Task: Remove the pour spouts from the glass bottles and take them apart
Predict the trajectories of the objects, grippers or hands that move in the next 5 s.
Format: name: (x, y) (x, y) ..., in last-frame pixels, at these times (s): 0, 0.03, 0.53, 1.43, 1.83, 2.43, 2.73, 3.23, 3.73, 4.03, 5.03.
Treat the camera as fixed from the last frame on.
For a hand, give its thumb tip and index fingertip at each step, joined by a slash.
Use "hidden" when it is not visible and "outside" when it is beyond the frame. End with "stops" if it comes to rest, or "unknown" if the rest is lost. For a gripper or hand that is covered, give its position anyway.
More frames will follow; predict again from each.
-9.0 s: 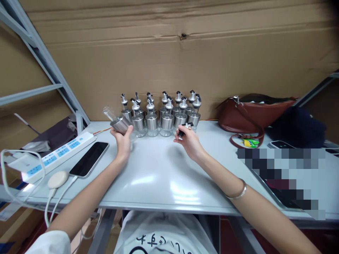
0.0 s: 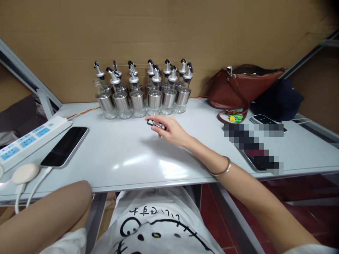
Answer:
silver pour spout: (157, 125) (156, 125) (159, 121) (156, 128) (158, 128) (153, 128) (150, 126) (145, 133) (145, 138) (147, 147) (149, 147)
black spout lever: hidden hidden hidden hidden hidden hidden hidden hidden (151, 138) (150, 147) (152, 146)
black rubber stopper: hidden hidden hidden (157, 134) (159, 132) (149, 131) (146, 129) (140, 138) hidden hidden hidden
right hand: (152, 127)/(145, 121) (152, 127)/(145, 121) (154, 125)/(150, 115) (151, 128)/(154, 121) (153, 123)/(159, 124) (153, 119)/(161, 122) (153, 118)/(160, 122) (150, 129)/(151, 134) (150, 133)/(152, 138) (148, 138)/(152, 146) (147, 135)/(156, 142)

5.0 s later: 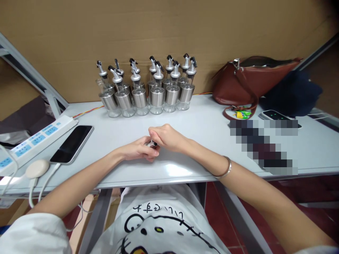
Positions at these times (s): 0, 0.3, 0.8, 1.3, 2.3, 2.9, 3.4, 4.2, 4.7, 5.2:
silver pour spout: (151, 145) (160, 160) (142, 127) (146, 130) (143, 131) (143, 131) (147, 135) (153, 133) (153, 131) (150, 130)
black spout lever: (155, 143) (149, 138) (167, 124) (167, 124) (167, 125) (167, 126) (167, 126) hidden hidden hidden
small black spout cap: hidden (167, 166) (150, 123) (153, 127) hidden (172, 135) stops
left hand: (158, 156)/(155, 148) (166, 174)/(181, 157) (151, 132)/(148, 117) (156, 134)/(150, 119) (151, 128)/(145, 132) (151, 129)/(145, 133) (150, 134)/(151, 119) (157, 137)/(149, 134) (156, 140)/(144, 135) (147, 135)/(139, 137)
right hand: (149, 132)/(158, 139) (149, 125)/(157, 133) (169, 122)/(168, 123) (155, 125)/(156, 129) (168, 121)/(173, 123) (171, 131)/(173, 131) (168, 125)/(173, 130) (154, 132)/(158, 137) (148, 123)/(158, 132) (150, 120)/(160, 137)

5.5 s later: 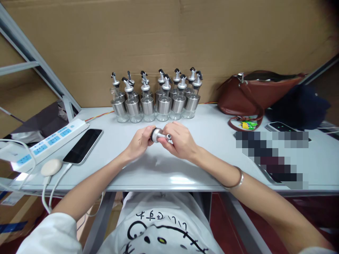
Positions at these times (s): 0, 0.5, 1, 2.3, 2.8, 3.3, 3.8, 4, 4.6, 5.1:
silver pour spout: (160, 135) (154, 115) (156, 122) (141, 143) stops
black rubber stopper: (153, 134) (140, 119) (143, 130) stops
glass bottle with steel sleeve: (133, 108) (133, 108) (133, 108) (133, 108) (134, 107) (138, 116) (164, 159) (167, 163) (175, 167) (177, 165)
silver pour spout with black lever: (128, 86) (128, 86) (128, 86) (128, 86) (128, 86) (131, 78) (168, 132) (171, 134) (178, 136) (177, 135)
left hand: (153, 124)/(151, 140) (143, 118)/(139, 120) (144, 129)/(145, 120) (128, 111)/(125, 104) (133, 93)/(127, 86) (138, 93)/(130, 80) (169, 143)/(166, 127) (171, 144)/(172, 129) (175, 141)/(181, 130) (172, 144)/(179, 138)
right hand: (157, 138)/(165, 141) (161, 118)/(158, 119) (161, 122)/(160, 120) unknown

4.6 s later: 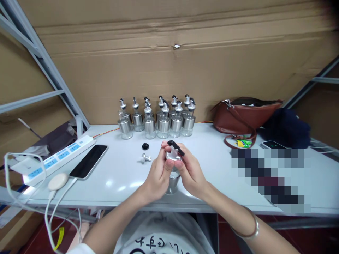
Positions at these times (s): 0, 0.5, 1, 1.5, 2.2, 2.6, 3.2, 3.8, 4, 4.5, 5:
glass bottle with steel sleeve: (172, 181) (173, 179) (176, 175) (150, 142) (138, 127) stops
silver pour spout with black lever: (174, 153) (172, 153) (174, 148) (176, 126) (177, 130) (169, 134) (169, 142) (165, 148) (163, 149) (163, 155) (169, 177)
left hand: (171, 158)/(177, 148) (169, 160)/(176, 155) (174, 160)/(177, 150) (141, 114)/(149, 116) (136, 109)/(136, 109) (140, 130)/(142, 139) (156, 150)/(153, 154) (164, 171)/(157, 159) (167, 165)/(160, 155) (168, 168)/(159, 162) (180, 185)/(166, 180)
right hand: (176, 162)/(164, 148) (175, 161)/(161, 148) (183, 147)/(167, 145) (179, 121)/(172, 127) (179, 125)/(171, 131) (169, 134)/(168, 135) (166, 145)/(169, 143) (162, 152)/(167, 146) (161, 153)/(161, 141) (163, 162)/(165, 151) (173, 166)/(174, 164)

